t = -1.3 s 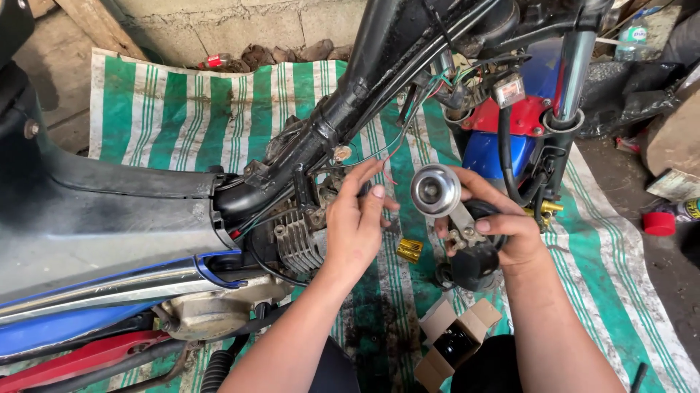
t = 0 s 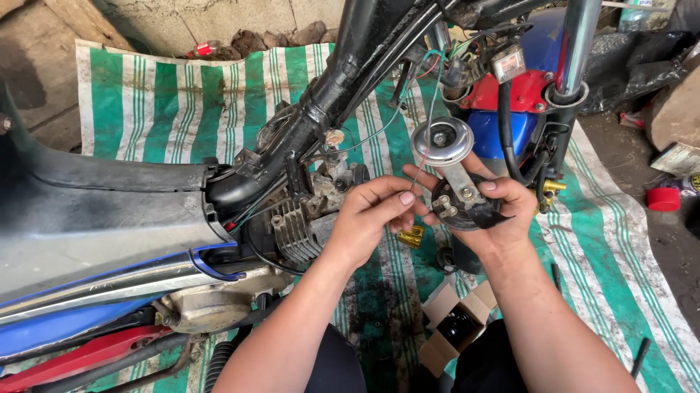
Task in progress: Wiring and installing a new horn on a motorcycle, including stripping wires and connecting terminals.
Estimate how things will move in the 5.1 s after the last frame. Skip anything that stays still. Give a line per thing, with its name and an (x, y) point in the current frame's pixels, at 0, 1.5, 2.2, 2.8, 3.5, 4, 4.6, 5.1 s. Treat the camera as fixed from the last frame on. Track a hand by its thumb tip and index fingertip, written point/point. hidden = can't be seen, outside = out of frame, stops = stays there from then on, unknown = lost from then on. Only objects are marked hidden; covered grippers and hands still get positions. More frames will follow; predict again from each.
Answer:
chrome and black horn assembly: (459, 178) (434, 174) (437, 167) (433, 167) (407, 277) (383, 287) (362, 297) (362, 297)
thin red wire: (420, 167) (400, 167) (423, 178) (418, 175) (396, 158) (388, 172) hidden hidden
left hand: (408, 195)/(419, 191) (392, 190)/(399, 183) (414, 200)/(419, 188) (410, 197)/(420, 186) (389, 187)/(393, 181) (387, 196)/(387, 184) (394, 195)/(400, 200) (428, 226)/(437, 217)
right hand: (493, 191)/(449, 132) (466, 185)/(442, 153) (496, 145)/(434, 147) (491, 146)/(431, 146) (405, 261)/(402, 258) (350, 308)/(353, 279) (408, 309)/(406, 308) outside

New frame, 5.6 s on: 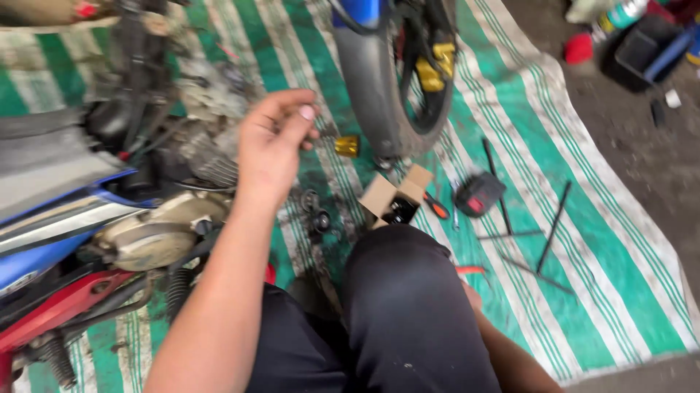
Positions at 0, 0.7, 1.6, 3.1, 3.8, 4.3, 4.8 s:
orange-handled wire stripper: (468, 272) (479, 142) (315, 69) (284, 84) stops
thin red wire: hidden (217, 1) (217, 21) (225, 24) stops
left hand: (307, 110)/(309, 97) (223, 64)/(215, 50) (238, 57)/(235, 43) (249, 58)/(247, 45) stops
right hand: (450, 284)/(449, 281) (529, 160)/(490, 151) (322, 116)/(316, 43) (313, 118)/(282, 41) (314, 117)/(283, 42) stops

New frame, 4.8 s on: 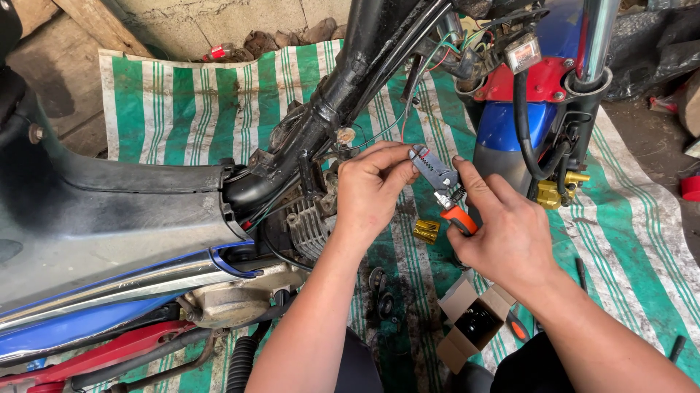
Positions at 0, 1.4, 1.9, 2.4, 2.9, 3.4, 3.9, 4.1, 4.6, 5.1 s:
orange-handled wire stripper: (450, 196) (459, 197) (476, 189) (490, 185) (473, 199) (460, 203) (469, 193) (468, 193) (469, 190) (493, 179)
thin red wire: (402, 129) (423, 123) (429, 126) (419, 131) (401, 125) (404, 116) (394, 122) (406, 122) (429, 121) (419, 121)
left hand: (417, 161)/(416, 150) (454, 181)/(409, 182) (464, 167)/(415, 187) (459, 175)/(404, 180) (430, 158)/(402, 161) (436, 164)/(393, 174) (413, 153)/(391, 162) (440, 174)/(422, 152) (457, 197)/(454, 126) (418, 181)/(437, 121)
right hand: (463, 224)/(455, 156) (460, 239)/(457, 174) (460, 227)/(467, 168) (468, 226)/(482, 164) (482, 235)/(479, 159) (482, 243)/(474, 168) (482, 232)/(482, 157) (478, 230)/(482, 158) (474, 227)/(486, 151) (483, 227)/(502, 152)

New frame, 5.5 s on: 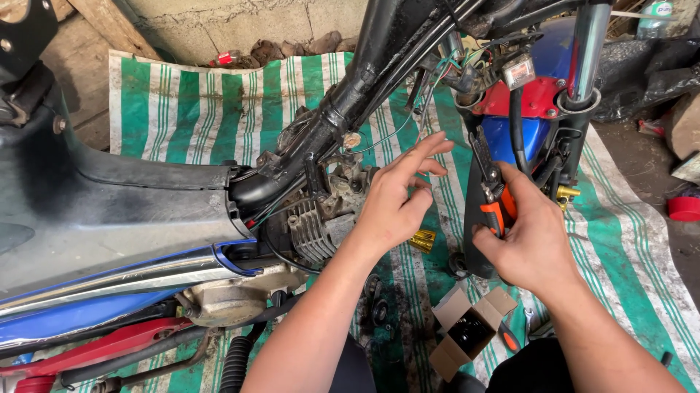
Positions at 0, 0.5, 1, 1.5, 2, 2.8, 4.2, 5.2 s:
orange-handled wire stripper: (490, 188) (487, 190) (492, 186) (476, 205) (467, 211) (456, 211) (456, 207) (462, 196)
thin red wire: (420, 129) (411, 133) (410, 120) (412, 134) (419, 134) (421, 143) (420, 143) (416, 133)
left hand: (417, 198)/(444, 135) (416, 205)/(436, 138) (375, 190)/(402, 123) (405, 164)/(425, 150) (414, 170)/(420, 139) (428, 172)/(427, 157) (430, 173)/(428, 161) (428, 156)/(423, 150)
right hand: (484, 231)/(498, 168) (483, 236)/(488, 172) (486, 229)/(504, 162) (473, 245)/(483, 169) (466, 248)/(473, 173) (456, 245)/(464, 174) (462, 237)/(465, 170) (457, 230)/(467, 172)

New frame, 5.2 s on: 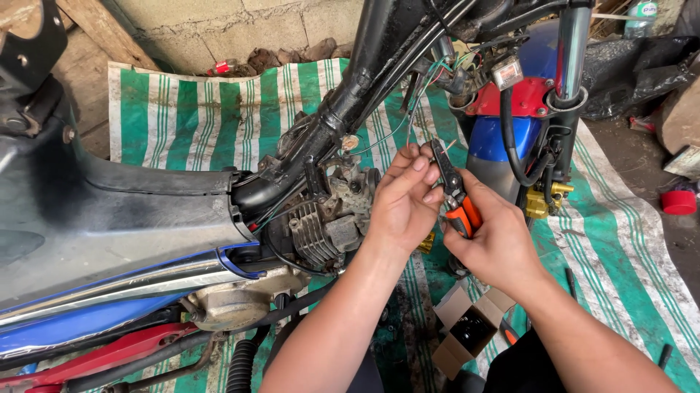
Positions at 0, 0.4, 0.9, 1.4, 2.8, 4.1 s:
orange-handled wire stripper: (454, 193) (441, 185) (437, 183) (480, 186) (476, 233) (467, 241)
thin red wire: (408, 134) (398, 124) (398, 126) (394, 130) hidden hidden
left hand: (419, 156)/(415, 150) (384, 131)/(400, 145) (382, 131)/(392, 150) (378, 137)/(392, 148) (462, 244)/(458, 178) (404, 199)/(412, 208)
right hand: (450, 227)/(458, 171) (436, 219)/(445, 162) (428, 214)/(445, 162) (464, 221)/(485, 166) (480, 267)/(492, 199) (478, 279)/(492, 205)

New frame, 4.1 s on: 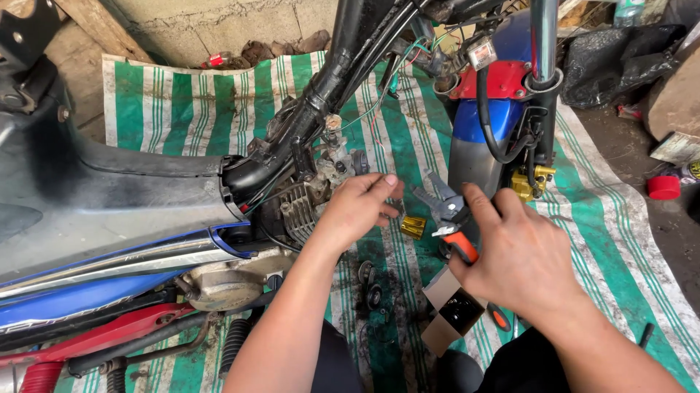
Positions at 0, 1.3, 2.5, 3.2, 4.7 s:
orange-handled wire stripper: (451, 218) (470, 202) (430, 173) (437, 177) (421, 162)
thin green wire: (366, 111) (380, 106) (371, 106) (370, 108) (373, 112)
left hand: (391, 180)/(399, 190) (398, 132)/(384, 125) (392, 122)/(391, 115) (389, 124)/(389, 115) (397, 128)/(402, 128)
right hand: (461, 254)/(474, 183) (471, 239)/(485, 184) (419, 208)/(439, 151) (427, 212)/(444, 157) (419, 193)/(427, 138)

